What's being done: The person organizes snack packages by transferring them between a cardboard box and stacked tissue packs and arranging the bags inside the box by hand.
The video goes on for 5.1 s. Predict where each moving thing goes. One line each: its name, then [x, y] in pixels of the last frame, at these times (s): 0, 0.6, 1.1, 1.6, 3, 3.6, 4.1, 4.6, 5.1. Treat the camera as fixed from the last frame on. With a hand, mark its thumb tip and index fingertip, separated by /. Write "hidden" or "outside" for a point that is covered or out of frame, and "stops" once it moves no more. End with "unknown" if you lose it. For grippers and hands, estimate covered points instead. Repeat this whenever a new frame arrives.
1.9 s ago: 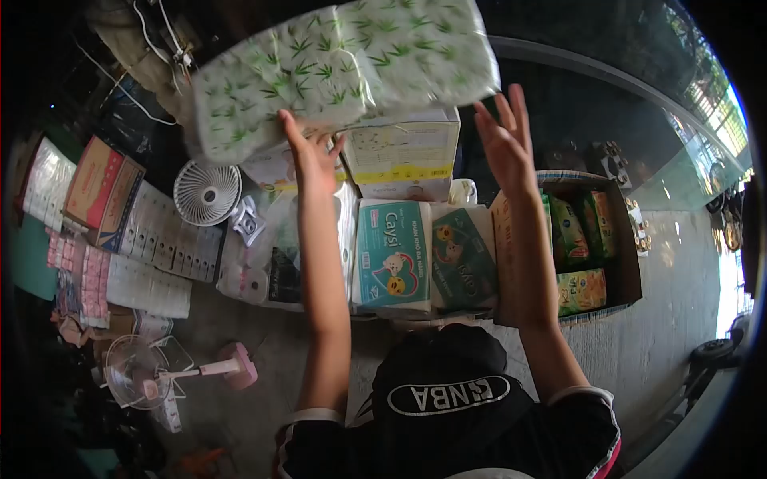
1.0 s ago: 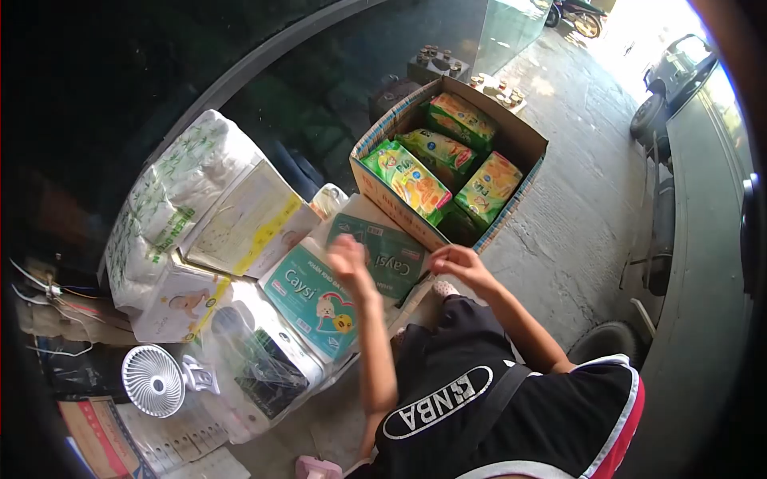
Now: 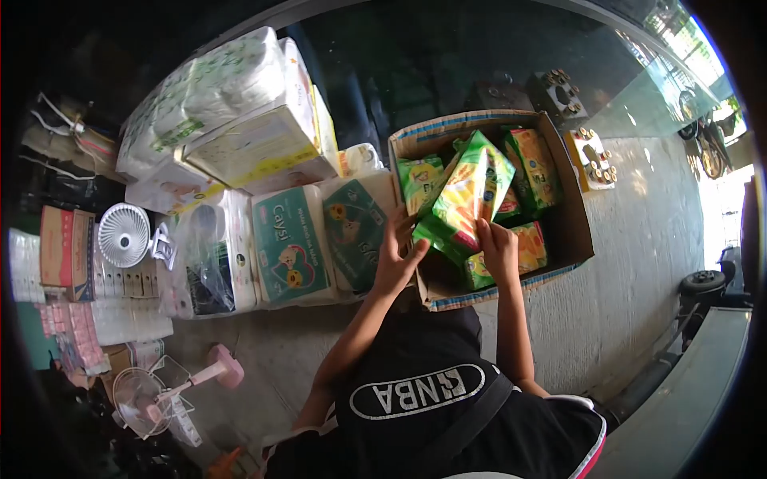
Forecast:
green and yellow snack bag: [470, 198] [299, 237] [259, 232] stops
green and yellow snack bag: [421, 183] [421, 183] [421, 183] [421, 183] [340, 211] [338, 216] [334, 230] stops
green and yellow snack bag: [513, 253] [513, 253] [513, 253] [513, 253] [513, 253] [513, 253] [496, 248] [465, 208] [356, 212]
left hand: [434, 245]/[405, 206] [302, 278]/[291, 266] [268, 267]/[277, 260] [323, 270]/[334, 266] [339, 248]/[322, 228] [338, 247]/[320, 229] [484, 293]/[457, 253] [424, 262]/[382, 214] [319, 188]/[302, 166]
right hand: [482, 221]/[485, 240] [326, 273]/[338, 272] [280, 281]/[279, 240] [452, 207]/[469, 201] [360, 232]/[370, 219] [458, 213]/[462, 200] [521, 241]/[539, 235] [528, 220]/[553, 201] [347, 293]/[346, 276]

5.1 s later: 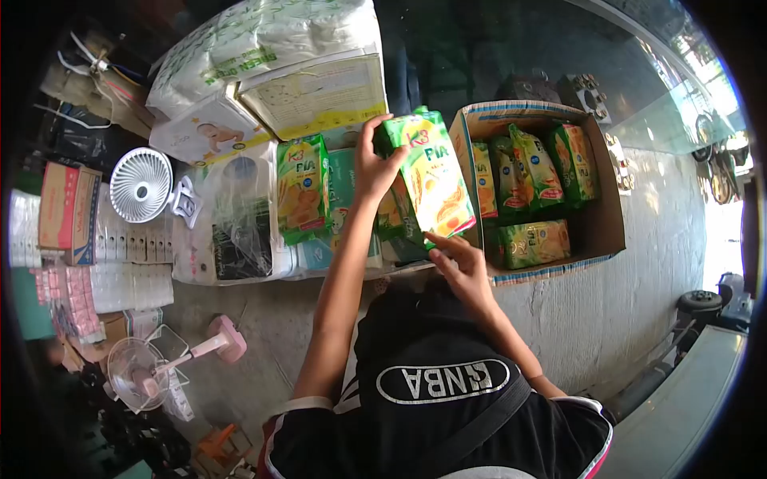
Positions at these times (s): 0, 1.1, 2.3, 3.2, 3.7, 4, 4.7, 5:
green and yellow snack bag: [389, 213] [385, 172] [395, 181] stops
green and yellow snack bag: [429, 177] [434, 181] [437, 176] [440, 177] [442, 175] [441, 176] [438, 177] [445, 191]
left hand: [406, 144]/[390, 118] [414, 172]/[408, 147] [396, 198]/[365, 183] [404, 222]/[370, 192] [395, 228]/[392, 199] [395, 221]/[385, 200] [387, 226]/[392, 198] [395, 221]/[390, 190]
right hand: [432, 256]/[429, 238] [428, 219]/[459, 201] [436, 218]/[455, 202] [436, 218]/[458, 203] [439, 220]/[464, 204] [438, 219]/[459, 202] [440, 209]/[444, 198] [451, 224]/[464, 199]

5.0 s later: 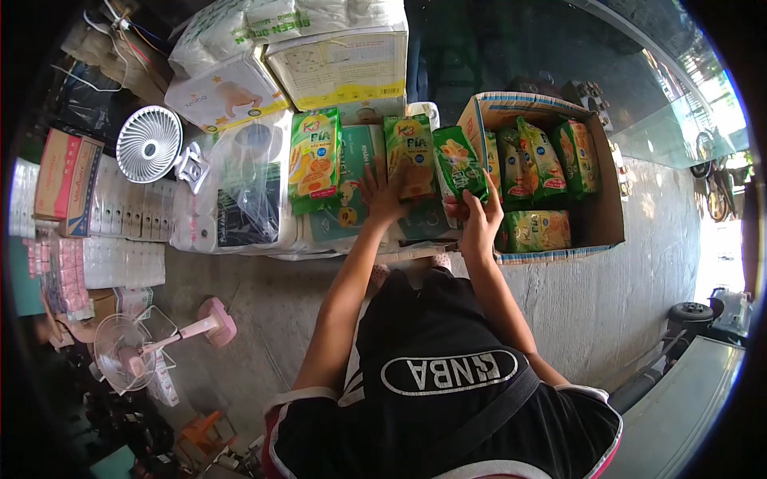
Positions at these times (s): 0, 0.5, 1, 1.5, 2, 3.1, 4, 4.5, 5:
green and yellow snack bag: [459, 165] [388, 153] [362, 171] [362, 152] stops
green and yellow snack bag: [537, 230] [537, 230] [537, 230] [537, 230] [537, 230] [541, 229] [414, 137] [418, 139] [419, 146]
left hand: [405, 197]/[402, 165] [375, 193]/[360, 179] [366, 246]/[362, 234] [363, 193]/[369, 191] [365, 196]/[355, 195] [521, 244]/[501, 207] [432, 168]/[422, 132] [434, 165]/[426, 132] [435, 168]/[430, 134]
right hand: [467, 192]/[479, 171] [372, 215]/[379, 170] [376, 197]/[390, 169] [384, 191]/[398, 172] [498, 252]/[495, 239] [557, 215]/[564, 211] [433, 176]/[445, 186] [428, 184]/[443, 185] [562, 188]/[550, 193]

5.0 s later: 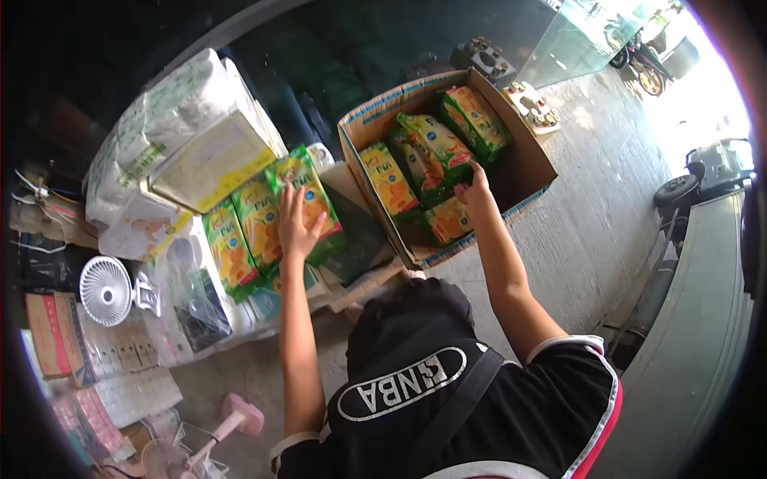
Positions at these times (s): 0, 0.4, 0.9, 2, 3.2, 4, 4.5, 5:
green and yellow snack bag: [436, 147] [435, 145] [438, 146] [350, 172] [340, 180] stops
green and yellow snack bag: [448, 220] [448, 220] [448, 220] [448, 220] [448, 220] [464, 213] [461, 212] [420, 183]
left hand: [323, 213]/[303, 186] [319, 208]/[305, 187] [312, 209]/[299, 196] [356, 167]/[323, 135] [428, 179]/[425, 178] [453, 204]/[449, 213] [450, 186]/[419, 194] [432, 178]/[386, 136]
right hand: [468, 159]/[461, 170] [445, 164]/[435, 176] [477, 153]/[457, 158] [393, 204]/[348, 203] [465, 183]/[460, 186] [462, 193]/[465, 184] [464, 195]/[469, 194] [457, 184]/[458, 183]

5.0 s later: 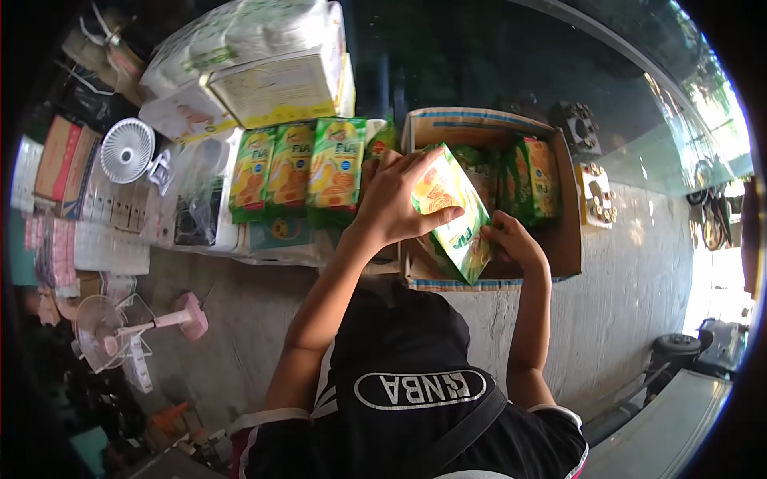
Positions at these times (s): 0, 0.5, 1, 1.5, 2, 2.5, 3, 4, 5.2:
green and yellow snack bag: [448, 210] [273, 190] [246, 161] stops
green and yellow snack bag: [431, 184] [431, 184] [431, 184] [431, 184] [431, 184] [432, 171] [462, 180] [279, 152] [284, 154]
left hand: [457, 214]/[437, 150] [264, 135]/[267, 109] [238, 187]/[218, 169] [232, 180]/[224, 160] [426, 217]/[431, 211] [428, 174]/[424, 174] [448, 180]/[451, 185] [270, 175]/[257, 154] [277, 170]/[254, 151]
right hand: [484, 230]/[486, 229] [289, 235]/[300, 219] [244, 233]/[263, 193] [247, 233]/[259, 193] [433, 192]/[441, 192] [439, 204]/[442, 203] [465, 183]/[468, 185] [297, 175]/[306, 167] [387, 205]/[388, 195]

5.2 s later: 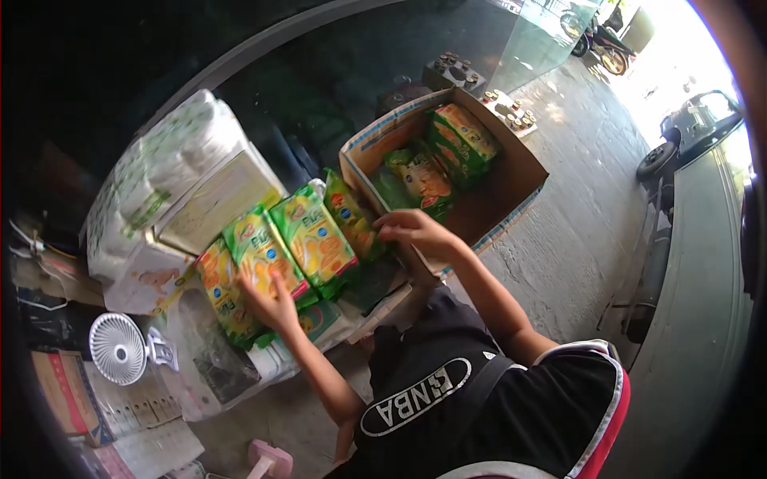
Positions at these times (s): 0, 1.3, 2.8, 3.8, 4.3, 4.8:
green and yellow snack bag: [464, 138] [465, 132] [310, 225] [307, 231] stops
left hand: [273, 273]/[241, 270] [464, 187]/[452, 184] [332, 283]/[331, 274] [379, 291]/[388, 290] [449, 200]/[451, 198] [496, 201]/[488, 198]
right hand: [386, 233]/[378, 226] [478, 153]/[479, 162] [324, 229]/[313, 194] [354, 223]/[348, 214] [466, 174]/[463, 180] [474, 161]/[463, 173]

